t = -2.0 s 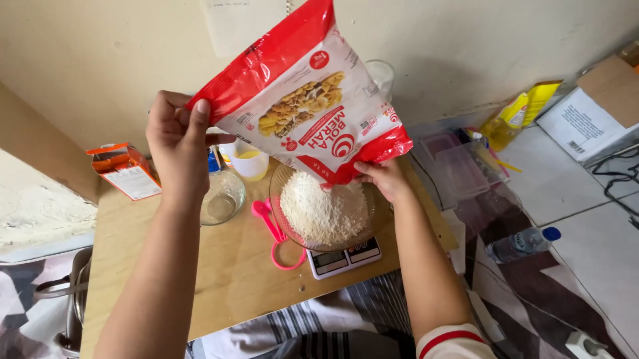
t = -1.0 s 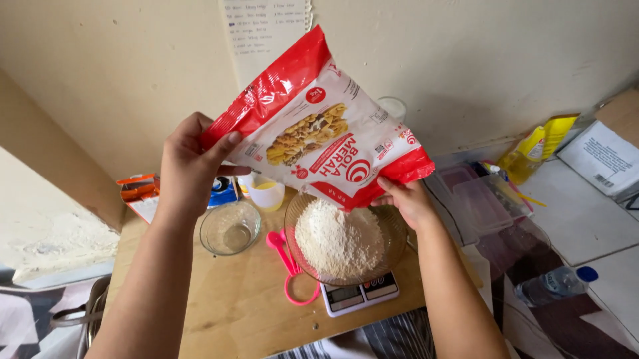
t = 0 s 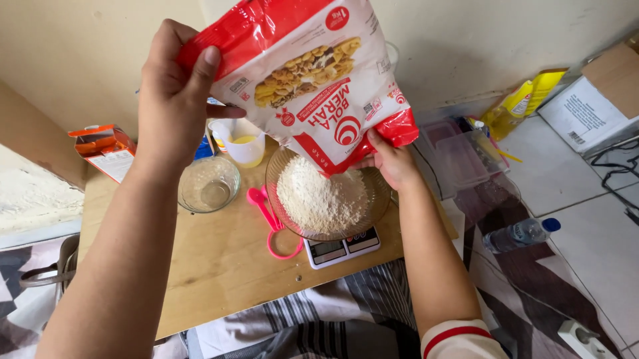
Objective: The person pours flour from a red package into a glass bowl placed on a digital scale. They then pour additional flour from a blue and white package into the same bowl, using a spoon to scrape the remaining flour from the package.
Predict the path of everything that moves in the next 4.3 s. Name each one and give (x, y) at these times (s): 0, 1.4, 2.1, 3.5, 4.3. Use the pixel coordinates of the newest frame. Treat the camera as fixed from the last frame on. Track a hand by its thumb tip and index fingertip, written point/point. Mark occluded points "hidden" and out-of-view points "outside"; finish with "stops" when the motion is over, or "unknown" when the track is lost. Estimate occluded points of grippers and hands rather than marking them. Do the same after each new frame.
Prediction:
left hand: (214, 47)/(203, 61) (201, 56)/(193, 70) (203, 56)/(196, 68) (208, 60)/(208, 58) (253, 100)/(258, 103)
right hand: (369, 133)/(360, 124) (354, 155)/(355, 137) (360, 149)/(359, 141) (358, 149)/(357, 141) (353, 146)/(354, 137)

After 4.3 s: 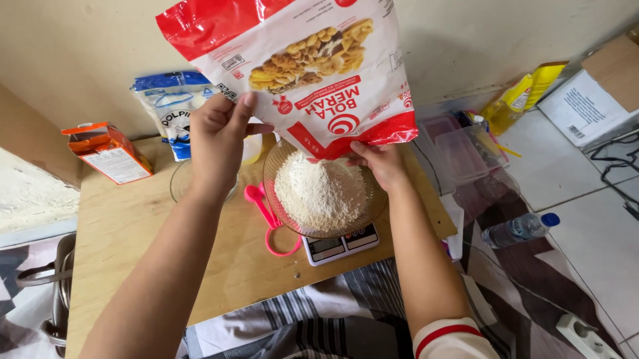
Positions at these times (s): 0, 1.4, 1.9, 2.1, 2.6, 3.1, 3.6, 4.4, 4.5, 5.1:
red and white Bola Merah flour bag: (305, 65) (310, 69) (306, 72) (303, 73) (304, 70) (310, 78) (307, 68) (295, 67) (290, 68) (284, 71)
left hand: (248, 95)/(254, 98) (255, 116)/(253, 120) (214, 67)/(220, 52) (210, 67)/(217, 56) (239, 86)/(224, 63) (278, 120)/(274, 118) (285, 119)/(274, 109) (273, 121)/(270, 114) (267, 119)/(264, 110) (262, 118)/(255, 103)
right hand: (351, 142)/(352, 132) (373, 131)/(370, 126) (375, 130)/(371, 135) (373, 134)/(367, 127) (353, 146)/(360, 125) (348, 146)/(359, 128) (351, 141)/(359, 122) (363, 141)/(369, 127) (391, 119)/(388, 104) (386, 104)/(393, 86)

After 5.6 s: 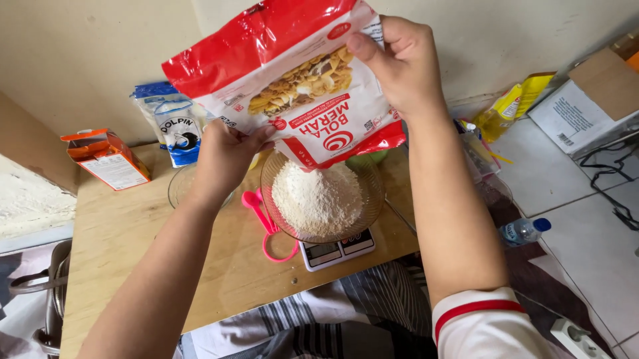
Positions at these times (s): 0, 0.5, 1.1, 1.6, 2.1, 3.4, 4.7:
red and white Bola Merah flour bag: (295, 85) (261, 76) (268, 85) (271, 85) (258, 93) (281, 110) (279, 118)
left hand: (274, 131)/(263, 151) (243, 126)/(239, 116) (255, 134)/(250, 124) (256, 134)/(249, 123) (210, 144)/(221, 139) (261, 181)/(260, 172) (303, 203)/(295, 191)
right hand: (349, 38)/(366, 57) (353, 115)/(356, 94) (356, 142)/(359, 136) (349, 139)/(352, 140) (344, 147)/(348, 153) (349, 171)/(348, 173) (351, 175)/(351, 174)

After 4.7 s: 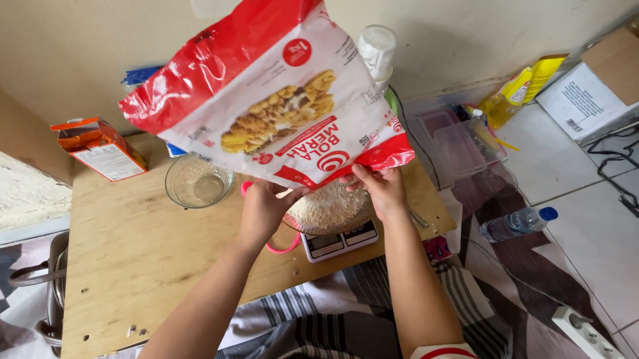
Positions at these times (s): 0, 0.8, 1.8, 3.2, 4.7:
red and white Bola Merah flour bag: (278, 105) (268, 121) (271, 104) (248, 151) (59, 263)
left hand: (304, 194)/(296, 182) (315, 187)/(304, 174) (281, 172)/(278, 174) (179, 196)/(194, 181) (79, 326)/(57, 313)
right hand: (354, 165)/(353, 164) (356, 168)/(357, 166) (362, 159)/(362, 169) (310, 69)/(309, 88) (153, 252)/(158, 211)

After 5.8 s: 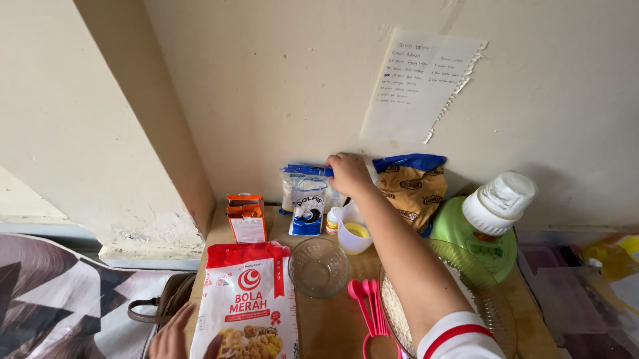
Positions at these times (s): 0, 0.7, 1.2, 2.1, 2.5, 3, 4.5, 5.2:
blue and white Segitiga Biru flour bag: (312, 182) (309, 178) (313, 179) (344, 120) (346, 135) (372, 171) (469, 242) (496, 252)
small Dolpin salt packet: (308, 210) (308, 210) (311, 212) (309, 191) (307, 192) stops
left hand: (220, 334)/(190, 305) (302, 292)/(294, 268) (307, 209)/(294, 194) (299, 182)/(299, 183) (305, 182)/(293, 175) (312, 216)/(306, 201) (448, 271)/(425, 215) (473, 281)/(455, 228)
right hand: (329, 178)/(327, 165) (329, 167)/(329, 166) (330, 162)/(327, 159) (370, 94)/(372, 93) (372, 108)/(373, 108) (390, 130)/(392, 128) (484, 262)/(479, 257) (487, 287)/(484, 246)

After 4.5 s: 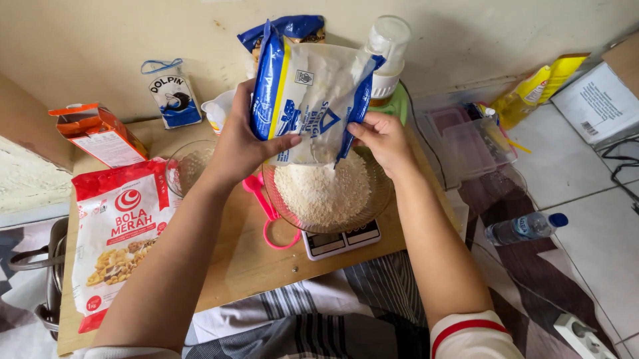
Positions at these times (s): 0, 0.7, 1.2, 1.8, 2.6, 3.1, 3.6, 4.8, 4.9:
blue and white Segitiga Biru flour bag: (312, 102) (326, 102) (318, 102) (317, 97) (319, 95) (321, 92) (310, 99) (302, 96) (298, 95)
left hand: (297, 139)/(264, 81) (313, 141)/(288, 87) (303, 137)/(278, 85) (300, 132)/(277, 106) (319, 142)/(298, 117) (312, 135)/(297, 117) (301, 136)/(288, 121) (309, 137)/(287, 114) (306, 135)/(285, 114)
right hand: (349, 125)/(346, 121) (340, 145)/(344, 107) (330, 143)/(337, 109) (325, 125)/(337, 103) (329, 146)/(337, 114) (333, 134)/(341, 108) (322, 136)/(334, 127) (323, 157)/(332, 150) (330, 157)/(336, 154)

